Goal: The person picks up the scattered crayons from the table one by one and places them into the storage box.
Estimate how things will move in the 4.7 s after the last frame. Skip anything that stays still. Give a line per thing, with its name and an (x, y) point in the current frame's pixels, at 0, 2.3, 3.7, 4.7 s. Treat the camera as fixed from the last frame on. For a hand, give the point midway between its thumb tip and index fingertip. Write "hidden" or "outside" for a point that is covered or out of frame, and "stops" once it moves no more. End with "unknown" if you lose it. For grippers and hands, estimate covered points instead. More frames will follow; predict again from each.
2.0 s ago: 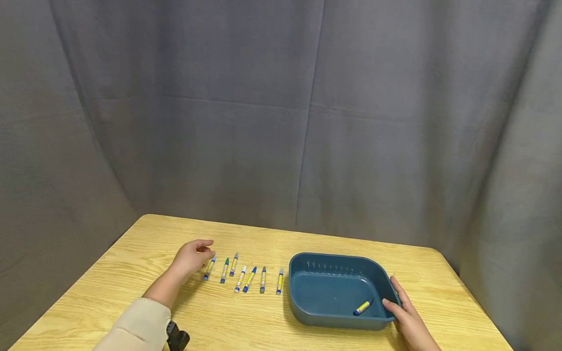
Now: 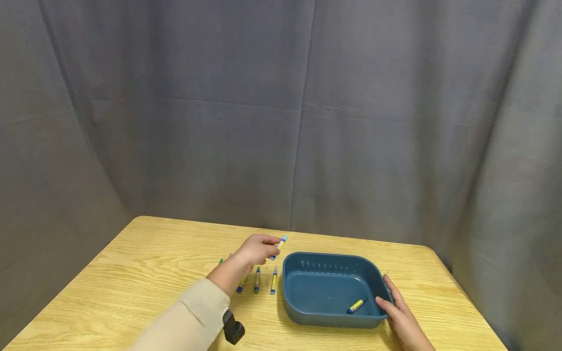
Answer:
light blue crayon: (278, 247) (352, 302) stops
left hand: (281, 242) (345, 287) (227, 255) (227, 259)

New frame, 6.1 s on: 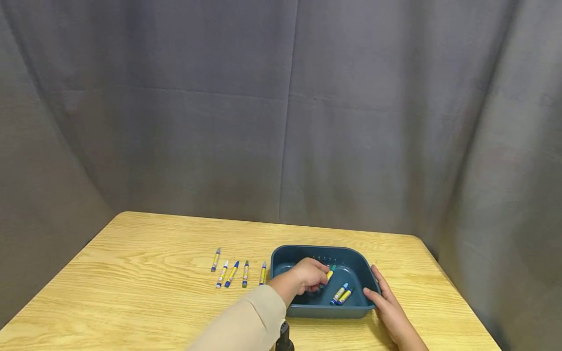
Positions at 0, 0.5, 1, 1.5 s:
green crayon: (328, 276) (330, 280) (331, 285) (333, 289)

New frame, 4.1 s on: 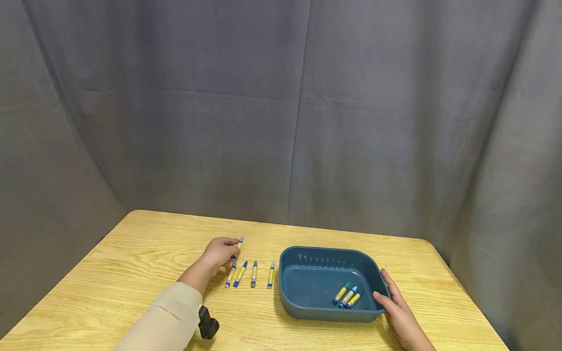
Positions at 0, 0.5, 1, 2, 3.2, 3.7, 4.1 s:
gray crayon: (237, 249) (277, 241) (312, 252) (339, 283) (339, 289) stops
left hand: (243, 242) (281, 236) (314, 246) (338, 278) (336, 282) (331, 271) (315, 251)

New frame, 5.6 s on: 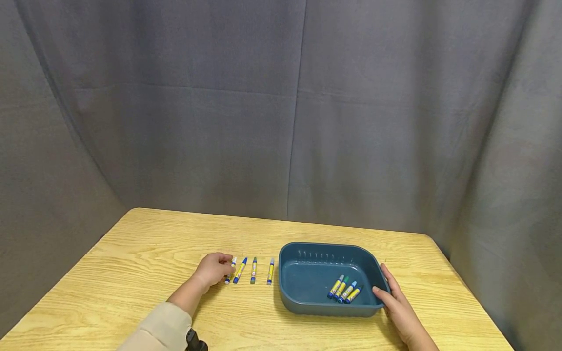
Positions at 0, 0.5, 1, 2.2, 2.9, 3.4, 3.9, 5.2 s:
white crayon: (231, 269) (231, 269) (235, 264) (309, 255) (330, 274) (329, 281) hidden (327, 282)
left hand: (237, 259) (236, 262) (239, 255) (310, 249) (329, 268) (328, 276) unknown

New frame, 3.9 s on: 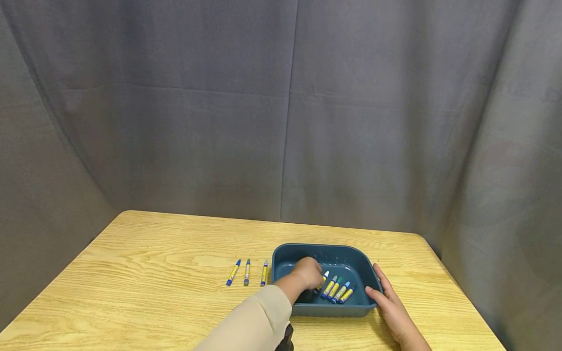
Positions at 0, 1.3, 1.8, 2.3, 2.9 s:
blue crayon: (234, 272) (234, 272) (235, 270) (235, 264) (261, 250)

